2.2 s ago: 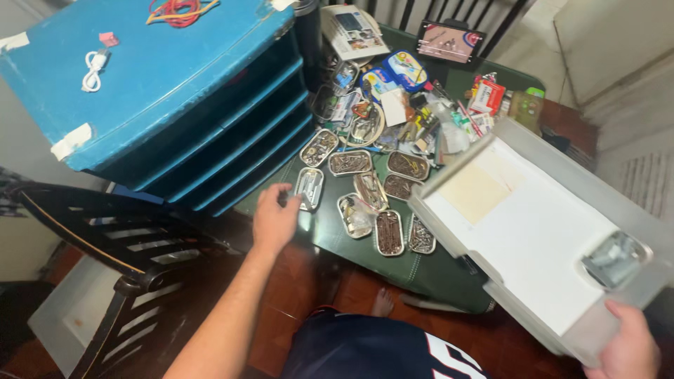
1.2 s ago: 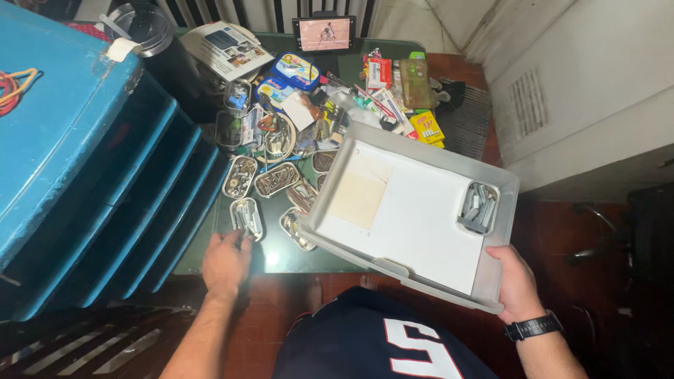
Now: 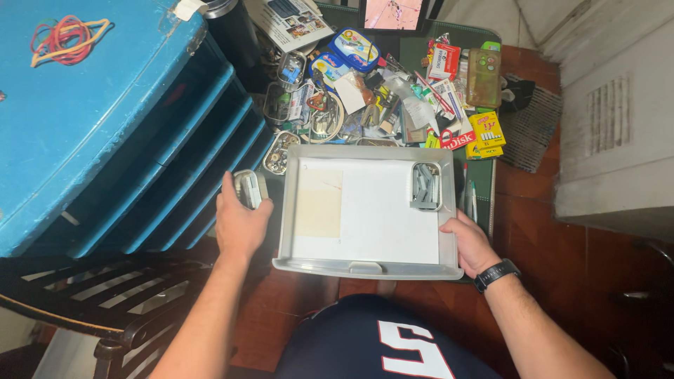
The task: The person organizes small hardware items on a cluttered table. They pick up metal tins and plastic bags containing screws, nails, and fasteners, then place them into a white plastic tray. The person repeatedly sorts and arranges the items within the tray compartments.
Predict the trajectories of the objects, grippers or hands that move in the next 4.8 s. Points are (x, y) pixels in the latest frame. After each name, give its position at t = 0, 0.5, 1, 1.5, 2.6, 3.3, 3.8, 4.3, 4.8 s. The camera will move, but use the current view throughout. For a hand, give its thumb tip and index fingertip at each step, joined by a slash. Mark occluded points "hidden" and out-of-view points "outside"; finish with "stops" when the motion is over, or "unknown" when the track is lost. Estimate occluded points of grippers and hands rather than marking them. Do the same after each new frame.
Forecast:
translucent white plastic drawer tray: (369, 213) (348, 222) (340, 224) (268, 296) (266, 272) (291, 236) (300, 229) (299, 223) (293, 225)
metal tin of silver screws and washers: (425, 186) (404, 193) (398, 192) (323, 225) (309, 224) (343, 204) (352, 212) stops
metal tin of staple strips: (249, 191) (349, 185) (353, 192) (275, 250) (287, 230) (319, 206) (327, 208) (330, 205) (318, 211)
metal tin of mixed hardware with a yellow piece: hidden hidden hidden hidden (351, 197) (433, 198) (438, 197) (428, 200) (408, 198)
small clear zip bag with red seal: hidden hidden hidden hidden (341, 201) (423, 200) (429, 199) (422, 203) (402, 208)
bunch of grey staple strips: (425, 187) (405, 194) (399, 193) (323, 226) (309, 225) (343, 206) (352, 213) stops
left hand: (269, 203)/(224, 172) (363, 204)/(326, 161) (303, 204)/(281, 179) (187, 319)/(180, 314) (189, 284)/(181, 278) (224, 234)/(216, 227) (232, 216)/(224, 210) (236, 202)/(222, 194) (294, 224)/(286, 211)
right hand: (445, 226)/(433, 209) (424, 232)/(412, 213) (420, 234)/(406, 214) (372, 238)/(371, 212) (362, 222)/(357, 220) (433, 227)/(432, 223) (441, 224)/(439, 221) (431, 227)/(429, 224) (416, 234)/(412, 227)

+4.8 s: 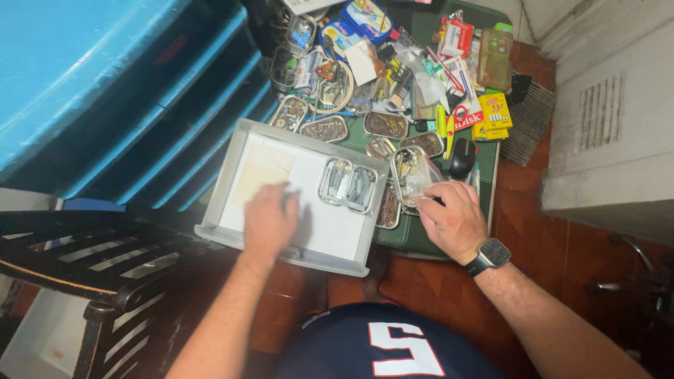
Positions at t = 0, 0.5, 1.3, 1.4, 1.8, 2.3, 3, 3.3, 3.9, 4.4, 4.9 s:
metal tin of mixed hardware with a yellow piece: (413, 177) (400, 190) (364, 198) (369, 194) (398, 171) (421, 167) (392, 172) (386, 176) (383, 166) (384, 164) (391, 140)
small clear zip bag with red seal: (419, 179) (407, 190) (374, 201) (378, 195) (432, 157) (436, 123) (412, 136) (413, 134) (405, 121) (404, 124) (442, 106)
left hand: (296, 196)/(289, 183) (335, 274)/(345, 268) (355, 186)/(371, 170) (362, 184)/(375, 167) (391, 167)/(371, 133) (411, 163)/(415, 142) (407, 168)/(389, 155) (389, 149)/(385, 165) (376, 129)/(389, 145) (382, 141)/(385, 149) (368, 148)/(386, 112)
right hand: (422, 212)/(419, 204) (410, 224)/(405, 218) (382, 245)/(378, 234) (392, 235)/(399, 202) (447, 159)/(435, 147) (452, 113)/(435, 101) (437, 120)/(433, 110) (434, 116)/(431, 104) (421, 133)/(427, 79) (420, 135)/(415, 90) (490, 96)/(490, 85)

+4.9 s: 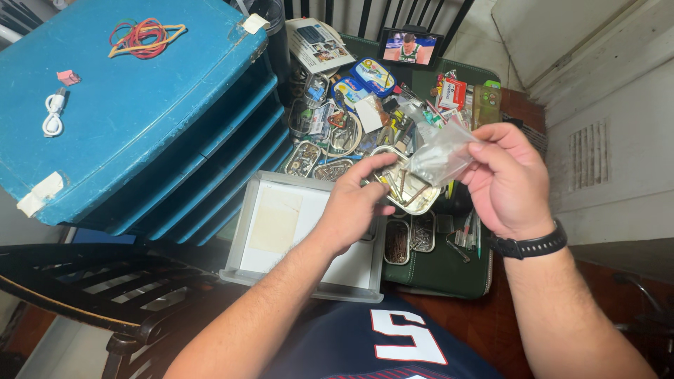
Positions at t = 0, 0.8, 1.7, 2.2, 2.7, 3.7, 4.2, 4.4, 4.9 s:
metal tin of mixed hardware with a yellow piece: (403, 181) (385, 167) (384, 227) (308, 244) (287, 207) (276, 206) stops
small clear zip bag with red seal: (442, 155) (472, 154) (351, 224) (314, 246) (293, 213) (283, 211) stops
left hand: (385, 188)/(397, 159) (375, 179)/(358, 132) (376, 228)/(372, 207) (296, 232)/(301, 227) (282, 196)/(281, 190) (339, 238)/(340, 228) (340, 249)/(342, 235) (343, 254)/(340, 240) (350, 239)/(346, 226)
right hand: (479, 147)/(479, 139) (512, 149)/(514, 140) (389, 262)/(381, 229) (333, 289)/(321, 252) (372, 286)/(367, 271) (358, 218)/(362, 204) (359, 217)/(361, 204) (360, 222)/(359, 208) (377, 205)/(382, 194)

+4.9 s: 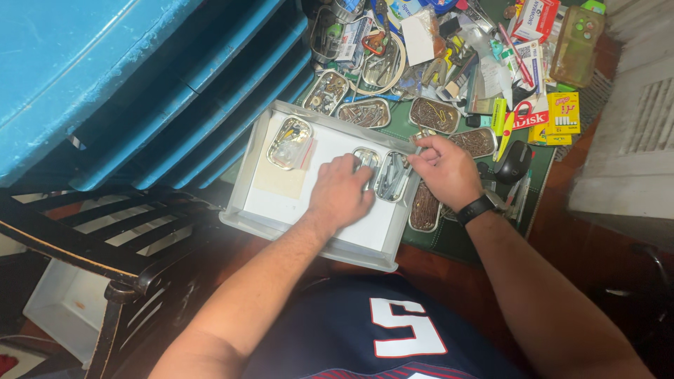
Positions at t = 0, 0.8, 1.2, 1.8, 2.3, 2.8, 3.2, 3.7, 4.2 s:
metal tin of silver screws and washers: (393, 177) (393, 177) (397, 174) (414, 175) (402, 179) (396, 175) (397, 175) (410, 172) (415, 176)
metal tin of staple strips: (363, 169) hidden hidden hidden hidden hidden (351, 175) stops
bunch of grey staple strips: (393, 178) (393, 178) (386, 177) (418, 172) (402, 183) (399, 175) (397, 175) (352, 168) (358, 166)
left hand: (370, 195)/(368, 178) (383, 165)/(375, 165) (373, 166)/(365, 168) (399, 164)/(384, 134) (400, 186)/(389, 169) (406, 190)/(395, 146) (401, 185)/(390, 161) (352, 152)/(343, 141) (355, 177)/(351, 162)
right hand: (410, 159)/(418, 146) (418, 189)/(422, 176) (434, 183)/(426, 174) (431, 146)/(400, 150) (434, 144)/(393, 157) (426, 141)/(386, 145) (423, 148)/(387, 147) (443, 142)/(398, 147) (447, 147)/(403, 152)

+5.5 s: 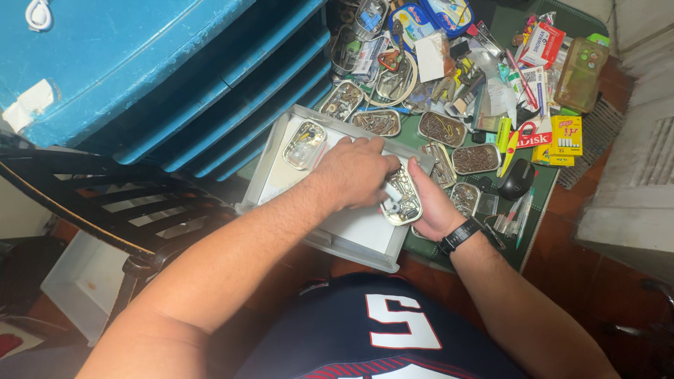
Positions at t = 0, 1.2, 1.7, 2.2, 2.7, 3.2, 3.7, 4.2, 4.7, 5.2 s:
metal tin of silver screws and washers: (399, 193) (399, 201) (408, 187) (439, 169) (438, 166) (414, 161) (395, 174) (328, 203) (401, 205) (405, 191)
left hand: (382, 201)/(387, 173) (374, 204)/(376, 188) (367, 163)/(360, 161) (361, 181)/(352, 174) (403, 158)/(408, 151) (389, 132)/(423, 137) (380, 133)/(417, 143) (323, 183)/(338, 185) (392, 181)/(395, 180) (369, 189)/(353, 163)
right hand: (414, 160)/(385, 170) (404, 169)/(379, 180) (419, 156)/(386, 171) (466, 146)/(421, 151) (465, 142)/(418, 145) (444, 156)/(449, 143) (462, 164)/(455, 154) (445, 196)/(434, 193) (407, 198)/(404, 181) (407, 185)/(409, 175)

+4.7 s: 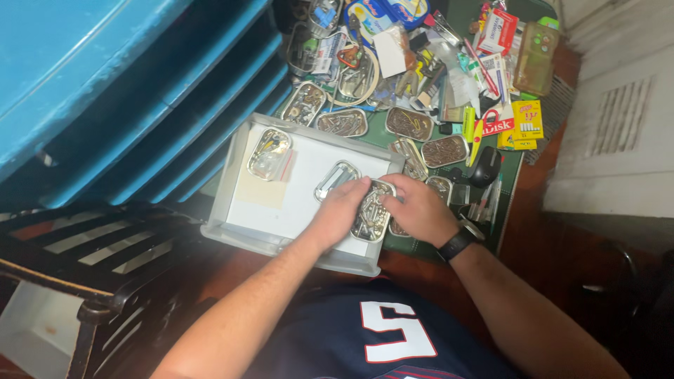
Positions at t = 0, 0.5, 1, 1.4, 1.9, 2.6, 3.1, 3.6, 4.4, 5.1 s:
metal tin of silver screws and washers: (374, 211) (377, 193) (379, 193) (379, 193) hidden hidden hidden hidden hidden hidden
metal tin of staple strips: (337, 183) (342, 191) (341, 189) (347, 193) (373, 201) (398, 198) (402, 204) (405, 232) (405, 225) (402, 220)
bunch of grey staple strips: (338, 182) (341, 188) (341, 188) (349, 189) (376, 191) (398, 183) (403, 186) (403, 213) (408, 208) (402, 206)
left hand: (364, 182)/(368, 179) (342, 190)/(324, 165) (340, 187)/(324, 167) (341, 165)/(352, 151) (364, 172)/(367, 147) (411, 173)/(402, 136) (377, 158)/(391, 130) (380, 164)/(400, 142) (393, 162)/(405, 135) (391, 159)/(403, 138)
right hand: (381, 198)/(377, 180) (380, 183)/(382, 172) (386, 200)/(385, 185) (367, 212)/(366, 168) (387, 211)/(391, 174) (438, 184)/(431, 157) (460, 171)/(441, 148) (386, 247)/(392, 180) (406, 244)/(409, 171) (409, 224)/(423, 187)

